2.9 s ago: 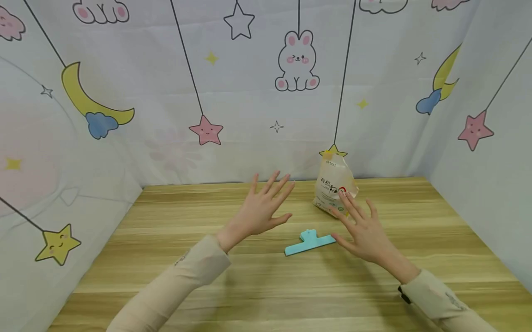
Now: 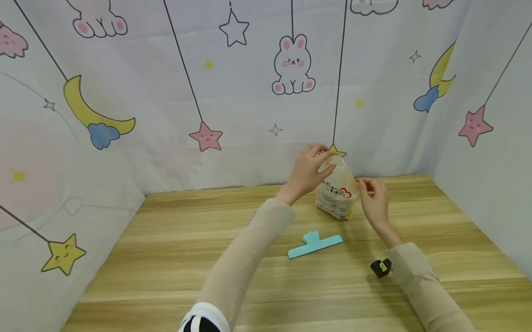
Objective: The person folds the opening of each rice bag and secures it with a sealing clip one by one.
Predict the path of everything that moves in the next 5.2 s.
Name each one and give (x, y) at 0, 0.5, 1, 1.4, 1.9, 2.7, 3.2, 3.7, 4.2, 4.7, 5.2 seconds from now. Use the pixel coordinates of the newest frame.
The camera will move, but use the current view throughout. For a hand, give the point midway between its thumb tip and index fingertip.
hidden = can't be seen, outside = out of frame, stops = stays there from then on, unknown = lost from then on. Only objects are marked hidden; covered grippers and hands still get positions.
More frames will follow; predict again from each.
left hand: (329, 160) (338, 159) (345, 163) (344, 168) (343, 171) (337, 171) (336, 169) (334, 168) stops

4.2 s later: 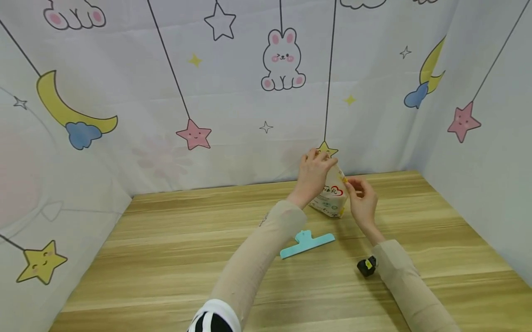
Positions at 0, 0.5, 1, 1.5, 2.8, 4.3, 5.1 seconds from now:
right hand: (341, 181) (342, 182) (342, 182) (342, 182) (343, 185) (319, 218) (321, 238)

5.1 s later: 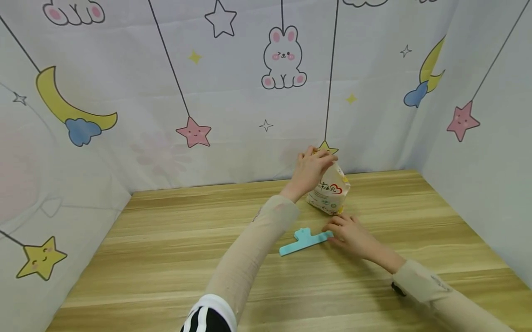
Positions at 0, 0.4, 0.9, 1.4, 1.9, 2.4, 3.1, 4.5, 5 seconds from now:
turquoise sealing clip: (305, 241) (305, 241) (304, 240) (309, 241) (312, 242) (313, 243) (315, 248) (329, 239) (329, 226)
right hand: (320, 235) (321, 235) (317, 235) (322, 240) (326, 243) (326, 243) (324, 247) (339, 242) (335, 232)

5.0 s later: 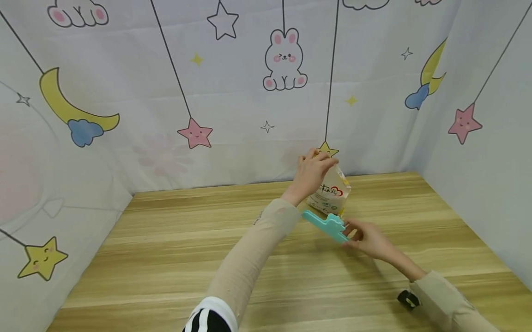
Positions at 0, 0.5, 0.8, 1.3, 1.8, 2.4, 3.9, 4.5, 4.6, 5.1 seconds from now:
turquoise sealing clip: (330, 227) (340, 217) (343, 216) (348, 211) (350, 210) (349, 217) (363, 187) (362, 176) (362, 175) (357, 174)
right hand: (336, 233) (336, 223) (336, 220) (341, 210) (345, 205) (345, 208) (364, 185) (363, 175) (363, 173) (360, 171)

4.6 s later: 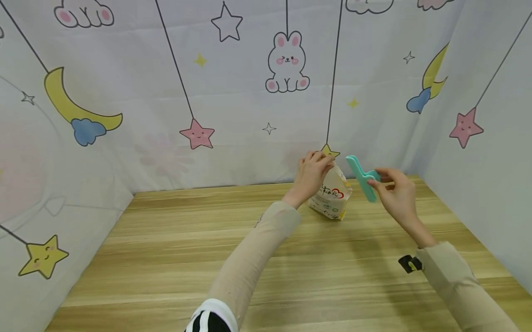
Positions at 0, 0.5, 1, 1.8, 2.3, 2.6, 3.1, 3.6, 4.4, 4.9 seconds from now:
turquoise sealing clip: (363, 178) (359, 177) (354, 177) (350, 176) (349, 176) (347, 175) stops
right hand: (365, 176) (361, 173) (357, 173) (352, 171) (350, 171) (348, 170) (347, 169) stops

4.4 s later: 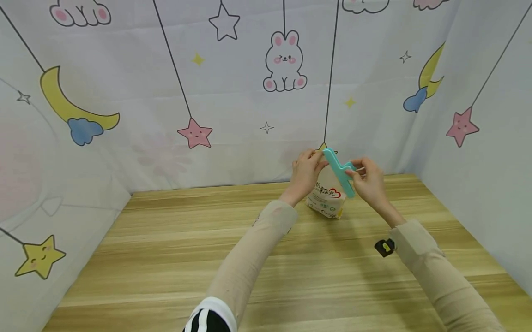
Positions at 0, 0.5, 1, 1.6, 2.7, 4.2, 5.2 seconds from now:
right hand: (342, 167) (342, 166) (343, 166) (342, 175) (341, 185) stops

